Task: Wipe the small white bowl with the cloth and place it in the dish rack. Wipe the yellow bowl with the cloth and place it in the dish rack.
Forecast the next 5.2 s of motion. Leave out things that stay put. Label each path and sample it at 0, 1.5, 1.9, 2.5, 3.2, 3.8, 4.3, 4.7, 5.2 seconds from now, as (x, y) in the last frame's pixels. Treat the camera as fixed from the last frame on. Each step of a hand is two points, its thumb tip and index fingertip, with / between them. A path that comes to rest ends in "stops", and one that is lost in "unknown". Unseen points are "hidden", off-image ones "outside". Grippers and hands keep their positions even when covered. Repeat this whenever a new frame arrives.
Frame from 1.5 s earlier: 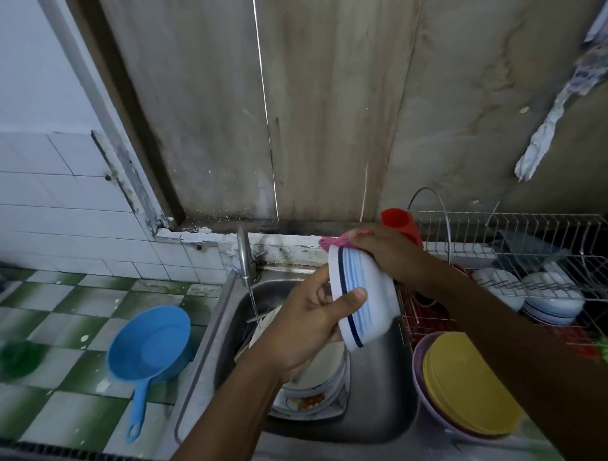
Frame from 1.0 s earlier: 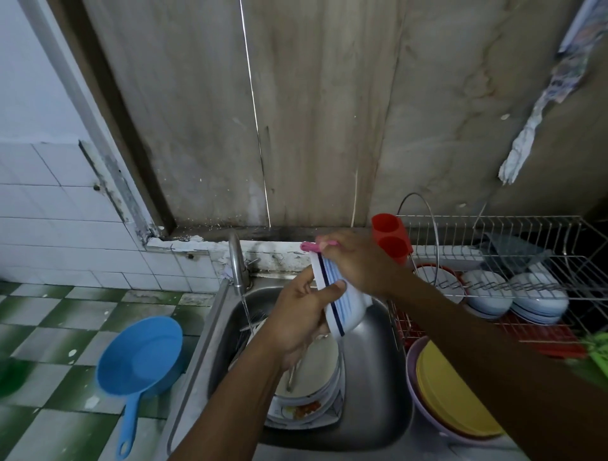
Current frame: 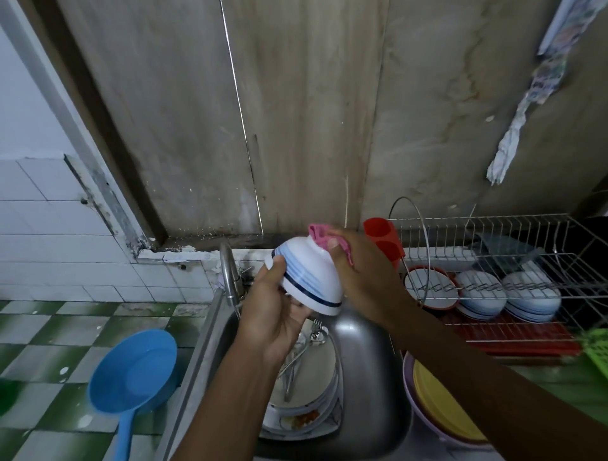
white bowl with blue stripes: (309, 275) hidden (462, 243) outside outside outside outside stops
pink cloth: (330, 240) (320, 205) (553, 213) outside outside outside (578, 382) (476, 383) (485, 375)
left hand: (287, 259)/(301, 255) (295, 233)/(327, 223) (410, 233)/(451, 224) (601, 344)/outside outside outside outside (521, 424)/(505, 429) (456, 369)/(446, 361)
right hand: (330, 238)/(318, 230) (314, 234)/(318, 230) (528, 263)/(537, 217) outside outside outside (583, 373)/(549, 350) (485, 388)/(455, 374) (486, 371)/(476, 359)

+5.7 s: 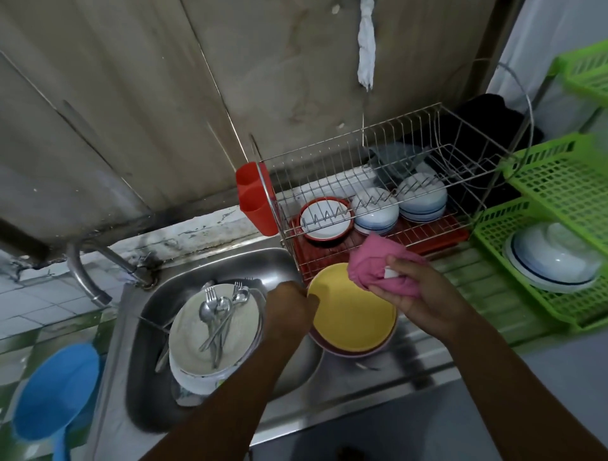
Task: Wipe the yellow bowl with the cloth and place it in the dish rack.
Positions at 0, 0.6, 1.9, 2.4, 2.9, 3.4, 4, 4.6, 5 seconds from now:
pink cloth: (383, 267) (391, 277) (191, 302) (192, 303) (204, 285) (203, 275) (211, 253) (211, 250) (227, 241)
yellow plastic bowl: (351, 307) (337, 289) (190, 305) (171, 276) (171, 267) (175, 248) (175, 252) (188, 264) (207, 272)
left hand: (312, 299)/(311, 306) (344, 315)/(319, 279) (168, 282)/(174, 273) (121, 255)/(149, 246) (128, 243)/(148, 237) (160, 227)/(152, 221) (168, 249)/(160, 231) (181, 220)/(183, 228) (229, 276)/(183, 238)
right hand: (384, 263)/(376, 256) (400, 270)/(387, 262) (213, 310)/(172, 297) (208, 317)/(183, 302) (224, 306)/(202, 287) (190, 282)/(178, 290) (193, 232)/(178, 235) (152, 219)/(165, 234) (181, 248)/(181, 244)

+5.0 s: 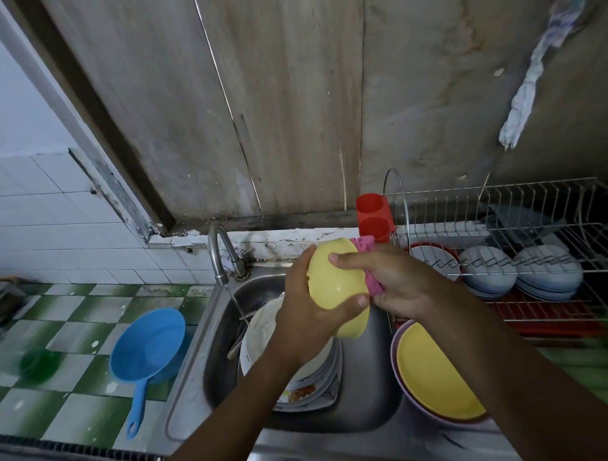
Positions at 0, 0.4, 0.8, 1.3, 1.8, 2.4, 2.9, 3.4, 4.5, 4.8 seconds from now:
pink cloth: (370, 263) (348, 267) (376, 285) (343, 275) (380, 285) (353, 295) (317, 230) (320, 217) (292, 210) (286, 205)
yellow plastic bowl: (337, 285) (323, 274) (341, 287) (321, 271) (340, 283) (301, 258) (273, 237) (273, 228) (321, 266) (308, 255)
left hand: (364, 296)/(318, 248) (317, 226)/(341, 259) (363, 279)/(323, 245) (309, 226)/(340, 259) (368, 307)/(322, 239) (268, 265)/(287, 271) (272, 230)/(266, 225) (278, 224)/(280, 215) (322, 251)/(320, 225) (280, 226)/(309, 212)
right hand: (330, 258)/(323, 253) (311, 276)/(310, 264) (324, 246)/(324, 259) (310, 279)/(306, 267) (336, 229)/(325, 246) (338, 252)/(318, 256) (311, 231)/(306, 213) (317, 212)/(314, 198) (296, 205)/(284, 208) (283, 229)/(272, 216)

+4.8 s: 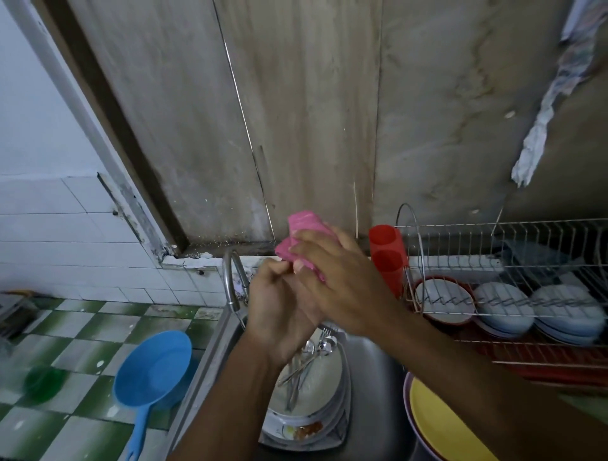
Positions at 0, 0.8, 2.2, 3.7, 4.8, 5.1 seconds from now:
pink cloth: (304, 238) (331, 225) outside outside (530, 401) (538, 408)
yellow plastic bowl: (326, 290) (290, 260) (478, 261) outside stops
yellow plastic bowl: (450, 421) (450, 421) (450, 421) (450, 421) (450, 421) (460, 412)
left hand: (298, 259)/(326, 246) (284, 252)/(296, 244) (429, 279)/(483, 266) outside (458, 381)/(437, 373) (422, 415)/(403, 399)
right hand: (301, 262)/(290, 248) (325, 244)/(318, 221) outside outside (529, 389)/(516, 377) (540, 398)/(522, 383)

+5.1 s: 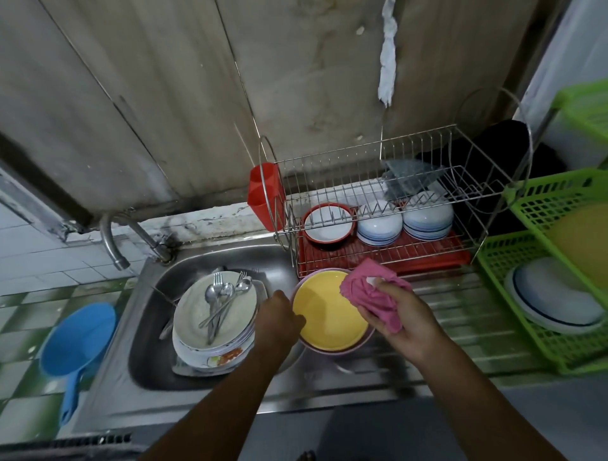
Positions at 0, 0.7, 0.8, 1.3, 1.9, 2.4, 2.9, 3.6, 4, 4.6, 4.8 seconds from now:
pink cloth: (372, 291) (374, 293) (373, 292) (382, 289) (307, 282) (220, 284) (178, 245) (174, 249) (173, 247) (166, 228) (160, 220)
yellow plastic bowl: (330, 310) (330, 309) (328, 309) (331, 298) (238, 285) (176, 278) (184, 258) (169, 213) (173, 207) (159, 192) (163, 199)
left hand: (300, 319)/(287, 311) (295, 293)/(292, 289) (296, 288)/(292, 287) (344, 320)/(339, 295) (236, 302)/(215, 262) (164, 283)/(152, 252) (143, 222)/(167, 221) (117, 190)/(139, 188) (130, 189)/(143, 181) (120, 179)/(140, 176) (127, 190)/(141, 181)
right hand: (369, 282)/(367, 275) (369, 283)/(368, 279) (369, 282)/(367, 277) (381, 276)/(376, 273) (303, 282)/(295, 271) (210, 287)/(214, 273) (180, 251)/(165, 240) (175, 254)/(163, 236) (161, 241)/(146, 242) (152, 220)/(136, 213) (146, 219)/(139, 212)

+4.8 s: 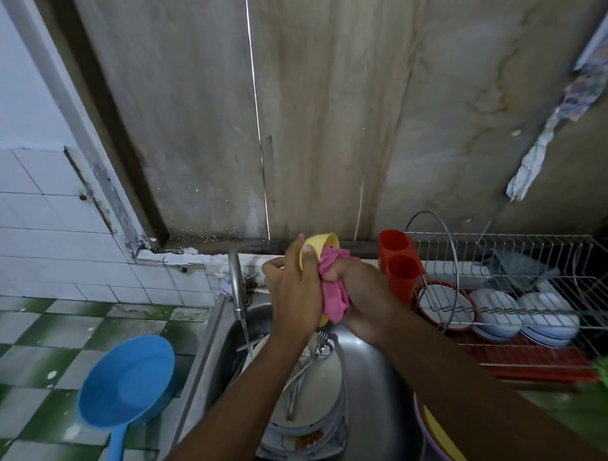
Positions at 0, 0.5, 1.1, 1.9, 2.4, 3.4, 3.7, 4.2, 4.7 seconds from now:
pink cloth: (333, 283) (359, 288) (367, 307) (359, 314) (343, 278) (355, 306) (372, 300) (371, 312) (368, 279)
yellow plastic bowl: (320, 255) (323, 276) (332, 302) (324, 296) (321, 289) (329, 287) (334, 292) (331, 289) (304, 260)
left hand: (307, 244)/(305, 232) (310, 240)/(309, 254) (354, 300)/(315, 265) (347, 276)/(310, 256) (306, 240)/(335, 273) (334, 246)/(334, 263) (365, 297)/(322, 249) (293, 294)/(316, 311) (288, 246)/(303, 240)
right hand: (323, 280)/(305, 267) (327, 266)/(320, 257) (330, 255)/(321, 271) (323, 256)/(312, 275) (309, 278)/(306, 273) (324, 249)/(309, 265) (346, 236)/(321, 261) (359, 258)/(336, 265) (369, 261)/(365, 250)

